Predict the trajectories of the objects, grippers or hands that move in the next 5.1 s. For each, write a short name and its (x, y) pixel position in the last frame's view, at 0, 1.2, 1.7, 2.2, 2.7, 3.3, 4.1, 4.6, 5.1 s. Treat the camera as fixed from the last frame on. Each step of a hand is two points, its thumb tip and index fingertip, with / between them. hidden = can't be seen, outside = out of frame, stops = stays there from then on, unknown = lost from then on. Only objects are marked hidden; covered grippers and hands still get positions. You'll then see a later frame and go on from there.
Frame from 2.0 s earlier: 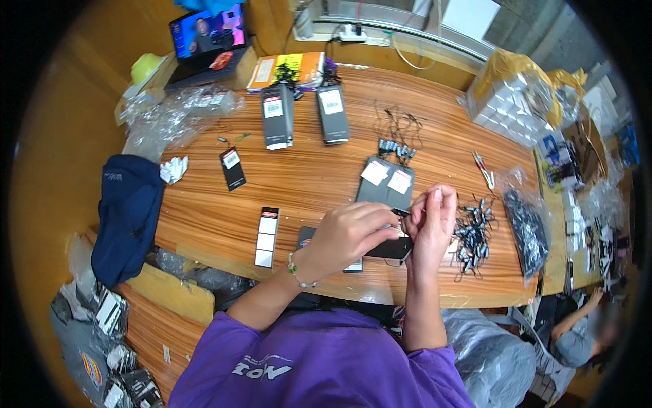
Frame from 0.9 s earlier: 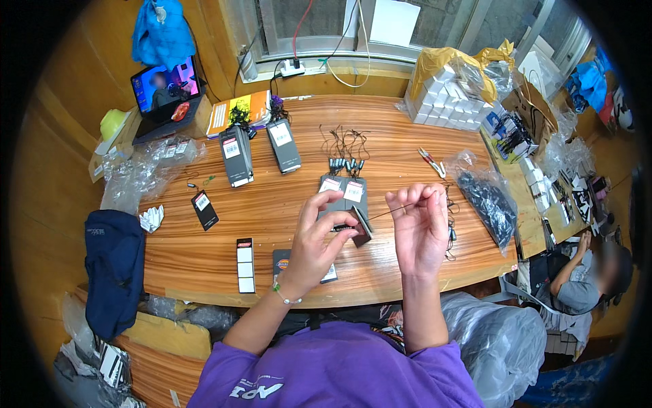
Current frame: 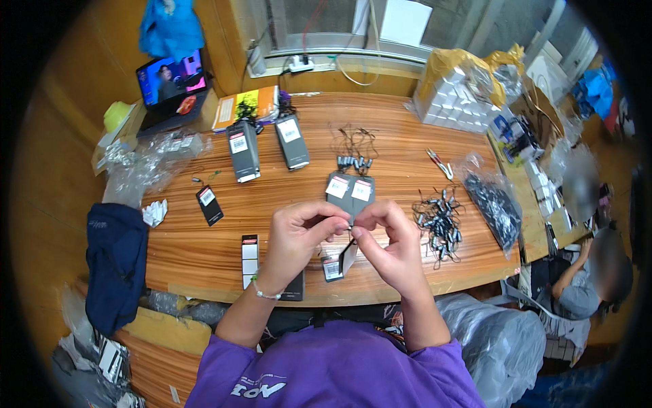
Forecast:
dark hang tag set with black cord: (347, 257) (367, 242) (345, 247) (356, 262) (365, 269) (348, 263) (365, 200) stops
dark Dickies hang tag: (293, 286) (293, 286) (293, 286) (293, 286) (293, 286) (293, 286) (293, 286) (293, 286) (291, 272)
left hand: (338, 219)/(340, 217) (336, 214)/(322, 189) (347, 243)/(332, 211) (363, 241)/(366, 228) (374, 249)/(377, 238) (353, 249)/(355, 232) (368, 187)/(364, 174) (302, 248)/(298, 222) (288, 270)/(286, 244)
right hand: (355, 231)/(354, 220) (370, 203)/(356, 220) (352, 213)/(338, 226) (389, 208)/(374, 217) (381, 204)/(370, 212) (431, 184)/(424, 192) (398, 90)/(392, 95) (365, 124)/(365, 117) (337, 269)/(339, 255)

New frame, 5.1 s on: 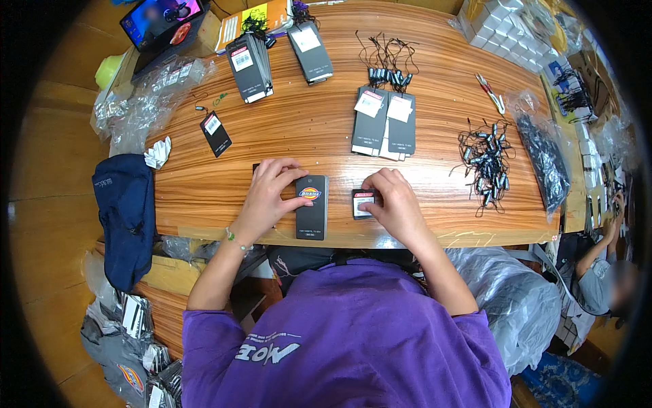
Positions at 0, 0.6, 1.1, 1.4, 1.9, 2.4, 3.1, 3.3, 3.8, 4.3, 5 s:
dark Dickies hang tag: (311, 207) (341, 223) (361, 225) (356, 225) (372, 220) (416, 237) (420, 230) (420, 234) (378, 171) stops
small barcode tag: (364, 204) (340, 213) (359, 211) (356, 212) (372, 216) (420, 234) (422, 229) (423, 235) (381, 163) stops
black cord with plastic seal: hidden hidden (481, 138) (483, 136) (505, 139) (433, 181) (429, 198) (428, 208) (405, 166) (396, 166) (392, 168)
left hand: (307, 204)/(304, 173) (328, 212)/(327, 190) (345, 210)/(346, 187) (346, 210)/(350, 192) (362, 213)/(365, 204) (419, 231)/(425, 225) (419, 225)/(425, 220) (420, 230)/(426, 225) (371, 164)/(369, 143) (376, 167)/(378, 150) (378, 172)/(377, 157)
right hand: (366, 204)/(369, 188) (370, 198)/(373, 177) (482, 141)/(485, 136) (484, 142)/(488, 136) (510, 140)/(508, 134) (438, 173)/(442, 167) (453, 168)/(449, 172) (488, 153)/(482, 152) (407, 174)/(411, 177) (397, 173)/(405, 177) (394, 171)/(400, 178)

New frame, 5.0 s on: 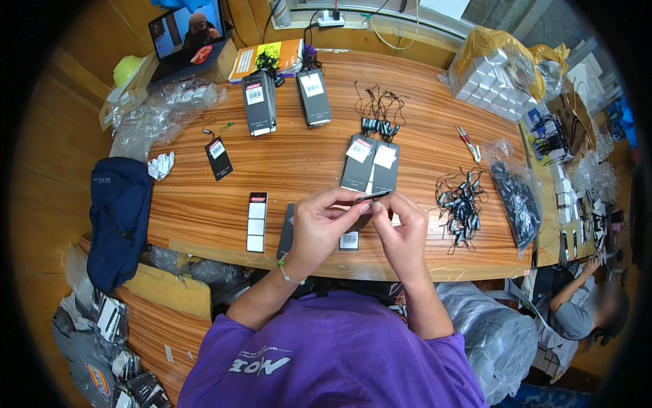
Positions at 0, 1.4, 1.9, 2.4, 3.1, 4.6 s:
dark Dickies hang tag: (364, 209) (361, 228) (377, 215) (389, 214) (404, 212) (382, 244)
small barcode tag: (368, 202) (370, 219) hidden hidden hidden hidden
narrow tag with white panels: (256, 222) (256, 222) (256, 222) (256, 222) (253, 226) (368, 213)
black cord with plastic seal: (374, 205) (380, 211) (376, 210) (378, 249) (403, 214) (390, 209)
left hand: (362, 208)/(362, 196) (364, 218)/(369, 204) (362, 225)/(373, 217) (350, 237)/(360, 215) (251, 210)/(245, 198) (379, 220)/(383, 209)
right hand: (375, 208)/(379, 214) (377, 212)/(383, 205) (386, 213)/(385, 214) (445, 206)/(439, 205) (439, 217)/(446, 204) (395, 206)/(402, 201)

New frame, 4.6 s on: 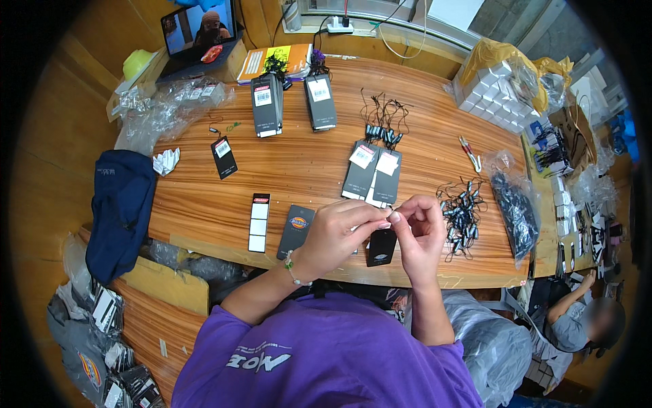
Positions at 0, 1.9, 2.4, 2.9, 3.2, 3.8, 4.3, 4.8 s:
dark Dickies hang tag: (381, 248) (394, 233) (386, 227) (387, 229) (372, 240) (369, 248) (385, 224) (360, 180)
small barcode tag: hidden (384, 236) hidden hidden hidden (374, 245) (391, 220) (367, 165)
narrow tag with white panels: (369, 217) (372, 231) hidden hidden hidden hidden hidden (349, 204)
black cord with plastic seal: (390, 214) (386, 238) (381, 214) (386, 218) (386, 223) (393, 223) (425, 176) (396, 138)
left hand: (379, 224)/(383, 214) (388, 243)/(384, 228) (381, 221)/(381, 208) (381, 223)/(382, 211) (380, 226)/(382, 215) (385, 226)/(387, 214) (385, 221)/(383, 192) (364, 167)/(368, 148)
right hand: (395, 212)/(402, 206) (468, 196)/(462, 193) (401, 221)/(407, 205) (397, 221)/(408, 207) (393, 224)/(402, 213) (396, 220)/(388, 220) (426, 185)/(410, 184) (455, 98)/(444, 110)

